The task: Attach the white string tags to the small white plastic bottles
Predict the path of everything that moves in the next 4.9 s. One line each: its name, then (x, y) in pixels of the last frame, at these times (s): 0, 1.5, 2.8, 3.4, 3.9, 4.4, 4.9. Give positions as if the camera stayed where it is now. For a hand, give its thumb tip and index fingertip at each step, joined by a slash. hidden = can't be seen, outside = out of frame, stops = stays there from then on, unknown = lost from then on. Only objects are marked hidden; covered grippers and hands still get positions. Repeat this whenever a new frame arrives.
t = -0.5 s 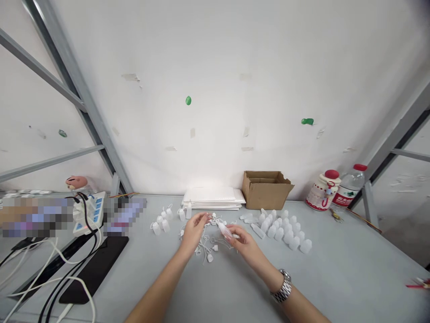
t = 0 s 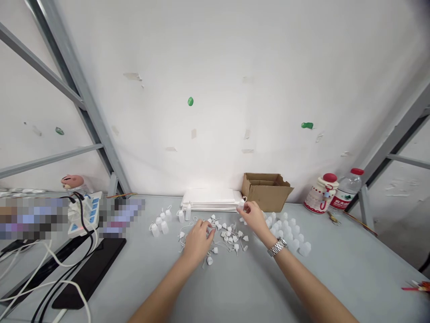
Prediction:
small white plastic bottle with string tag: (241, 206) (235, 214) stops
white string tag: hidden (208, 234) (219, 231) (223, 229) stops
left hand: (213, 229)/(212, 229) (211, 233)/(208, 234) (223, 228)/(219, 230) (221, 225)/(224, 225) (223, 229)/(225, 226) (220, 229)/(227, 223) (220, 231)/(226, 225)
right hand: (238, 206)/(241, 209) (258, 230)/(254, 233) (229, 241)/(225, 239) (229, 239)/(228, 240) (227, 239)/(228, 236) (226, 237)/(225, 234) (226, 237)/(225, 237)

